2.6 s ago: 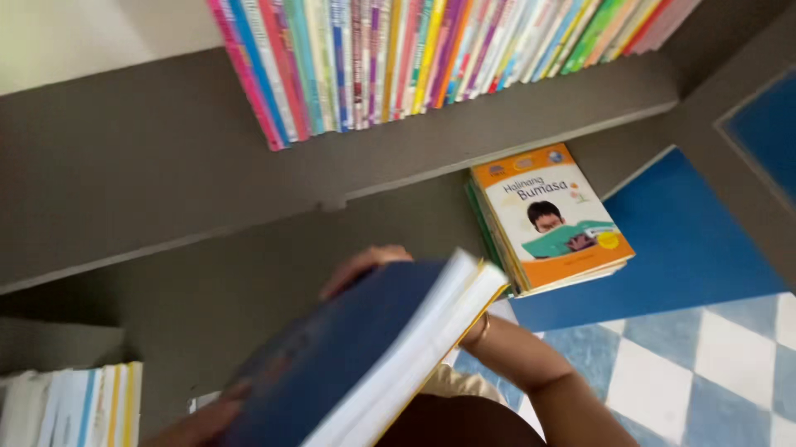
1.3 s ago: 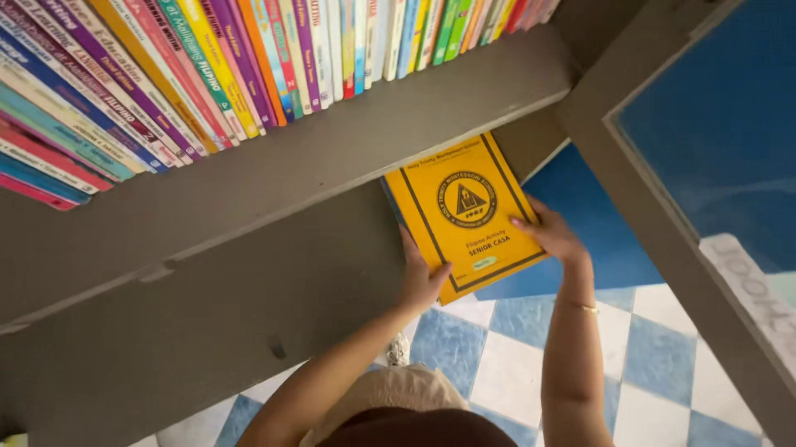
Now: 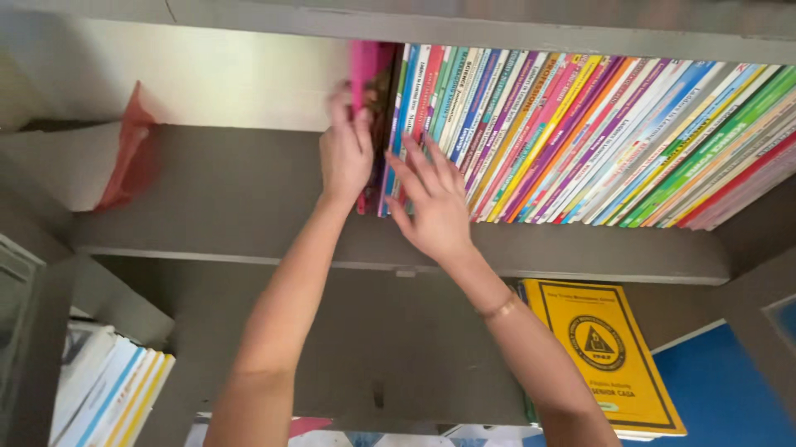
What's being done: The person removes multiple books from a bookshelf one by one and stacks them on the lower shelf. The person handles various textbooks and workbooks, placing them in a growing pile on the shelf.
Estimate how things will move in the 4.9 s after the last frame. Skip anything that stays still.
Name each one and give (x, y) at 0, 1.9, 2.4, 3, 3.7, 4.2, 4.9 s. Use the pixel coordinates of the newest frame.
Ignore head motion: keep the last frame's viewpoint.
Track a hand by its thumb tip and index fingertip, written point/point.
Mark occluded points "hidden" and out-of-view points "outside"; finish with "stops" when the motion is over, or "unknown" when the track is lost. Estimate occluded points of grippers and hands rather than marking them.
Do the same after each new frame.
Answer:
purple Smart English book bundled with pink book: (368, 118) (294, 376) (371, 364) (565, 364) (604, 360) (617, 355) (617, 355)
green Mathematics book bundled with blue book: (403, 112) (403, 112) (403, 112) (403, 112) (403, 112) (403, 112) (382, 122)
right hand: (389, 194)/(391, 156) (368, 381)/(369, 371) (426, 382)/(427, 371) (613, 376)/(630, 380) (648, 354)/(674, 365) (439, 223)/(453, 199) (372, 196)/(385, 151)

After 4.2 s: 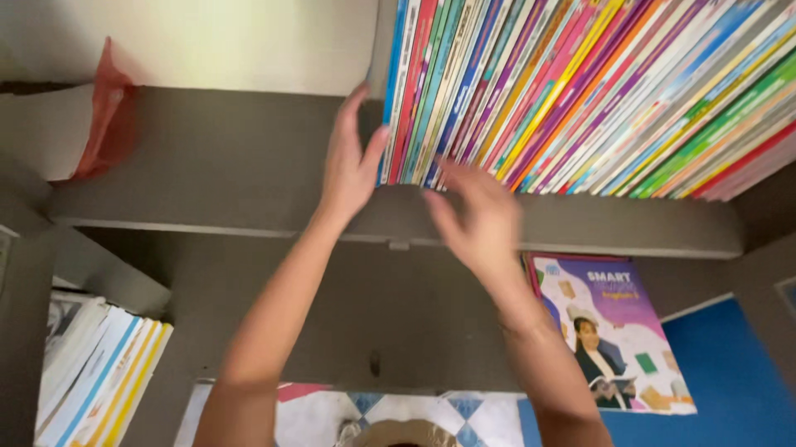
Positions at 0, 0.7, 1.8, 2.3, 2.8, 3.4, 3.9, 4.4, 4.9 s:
green Mathematics book bundled with blue book: (396, 87) (365, 78) (230, 245) (372, 391) (409, 341) (567, 332) (593, 326) (588, 322) (599, 327)
left hand: (389, 130)/(367, 92) (360, 125)/(343, 88) (248, 334)/(240, 327) (307, 390)/(332, 365) (377, 377)/(371, 364) (526, 343)/(515, 339) (578, 405)/(538, 324) (565, 398)/(544, 320) (406, 137)/(382, 98)
right hand: (428, 194)/(443, 167) (354, 163)/(369, 112) (368, 265)/(403, 197) (412, 358)/(407, 355) (446, 368)/(453, 353) (600, 331)/(610, 342) (676, 371)/(686, 366) (672, 360)/(675, 357) (485, 284)/(475, 270)

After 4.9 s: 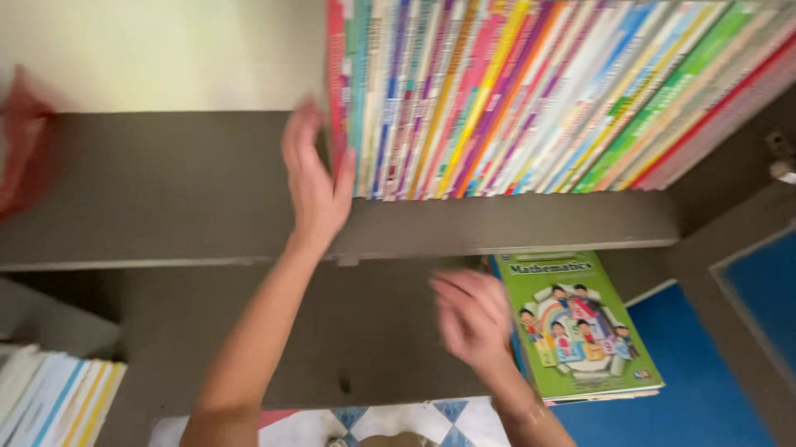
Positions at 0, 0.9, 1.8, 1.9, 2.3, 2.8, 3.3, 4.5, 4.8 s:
red-orange book with classroom illustration: (337, 87) (302, 77) (308, 86) (300, 94) (171, 248) (321, 382) (430, 327) (413, 333) (413, 333)
Geography book bundled with purple-spined book: (353, 93) (353, 93) (353, 93) (353, 93) (353, 93) (353, 93) (353, 93) (323, 73) (292, 76)
left hand: (354, 154)/(325, 116) (315, 140)/(307, 107) (315, 136)/(308, 131) (304, 147)/(295, 137) (105, 364)/(108, 348) (275, 396)/(289, 388) (401, 385)/(396, 336) (316, 123)/(308, 92) (301, 125)/(288, 94)
right hand: (450, 297)/(439, 285) (294, 204)/(319, 147) (300, 194)/(321, 150) (304, 192)/(323, 150) (299, 300)/(332, 225) (366, 392)/(366, 385) (436, 360)/(456, 321) (309, 177)/(337, 124) (312, 184)/(332, 139)

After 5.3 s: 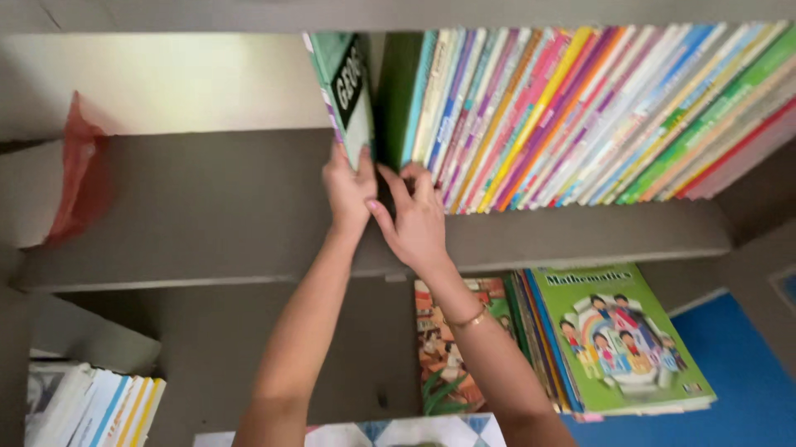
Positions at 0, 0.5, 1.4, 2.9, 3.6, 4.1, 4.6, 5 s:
Geography book bundled with purple-spined book: (346, 99) (391, 317) (512, 363) (607, 333) stops
red Science book bundled with green book: (425, 99) (425, 99) (425, 99) (404, 114) (360, 107) (373, 104) (372, 108) (349, 128)
right hand: (367, 204)/(380, 170) (426, 307)/(424, 262) (555, 410)/(563, 410) (452, 271)/(453, 245) (350, 200)/(385, 142) (369, 195)/(388, 154) (362, 211)/(378, 166) (380, 206)/(389, 168)

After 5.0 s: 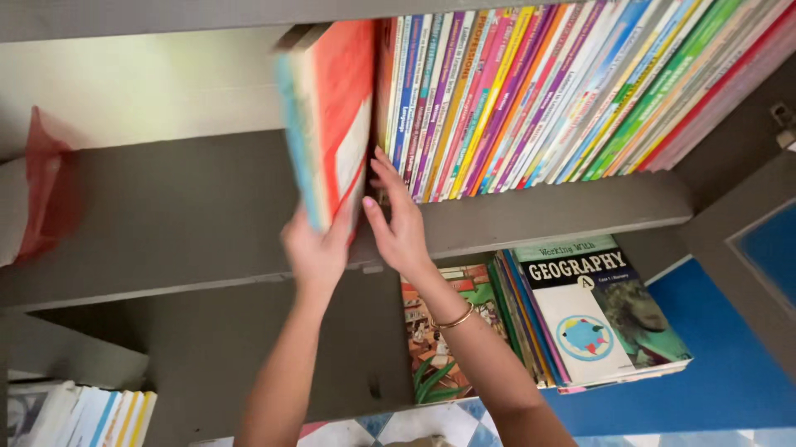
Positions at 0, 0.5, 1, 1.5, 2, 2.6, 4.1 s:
red Science book bundled with green book: (328, 124) (296, 365) (434, 342) (467, 327) (455, 337) stops
pale blue Creative Arts book bundle: (392, 87) (392, 87) (392, 87) (392, 87) (392, 87) (363, 87) (294, 218)
left hand: (348, 206)/(326, 189) (262, 417)/(253, 406) (391, 350)/(381, 339) (457, 378)/(422, 344) (392, 203)/(396, 184) (366, 149)/(375, 119) (291, 323)/(275, 302)
right hand: (365, 200)/(372, 162) (379, 376)/(377, 355) (467, 348)/(472, 351) (457, 417)/(453, 350) (416, 271)/(416, 251) (372, 210)/(395, 156) (382, 229)/(409, 179)

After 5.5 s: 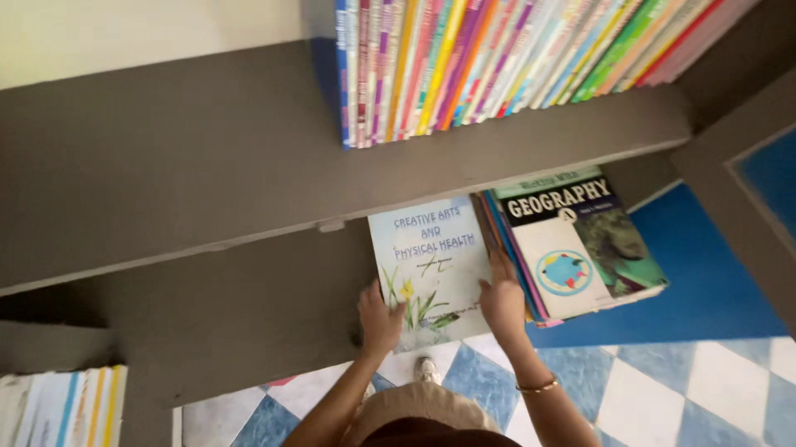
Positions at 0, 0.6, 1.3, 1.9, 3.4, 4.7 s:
pale blue Creative Arts book bundle: (432, 271) (445, 263) (420, 273) (420, 273) (420, 273) hidden
blue Araling Panlipunan and Language book bundle: (351, 75) (351, 75) (340, 8) (301, 17) (242, 364) (425, 266)
left hand: (407, 301)/(382, 278) (413, 300)/(388, 269) (335, 49)/outside (277, 64)/(272, 8) (236, 392)/(220, 384) (392, 285)/(376, 271)
right hand: (470, 278)/(487, 257) (411, 346)/(421, 293) (331, 129)/(347, 69) (304, 152)/(341, 74) (302, 345)/(303, 331) (468, 259)/(483, 241)

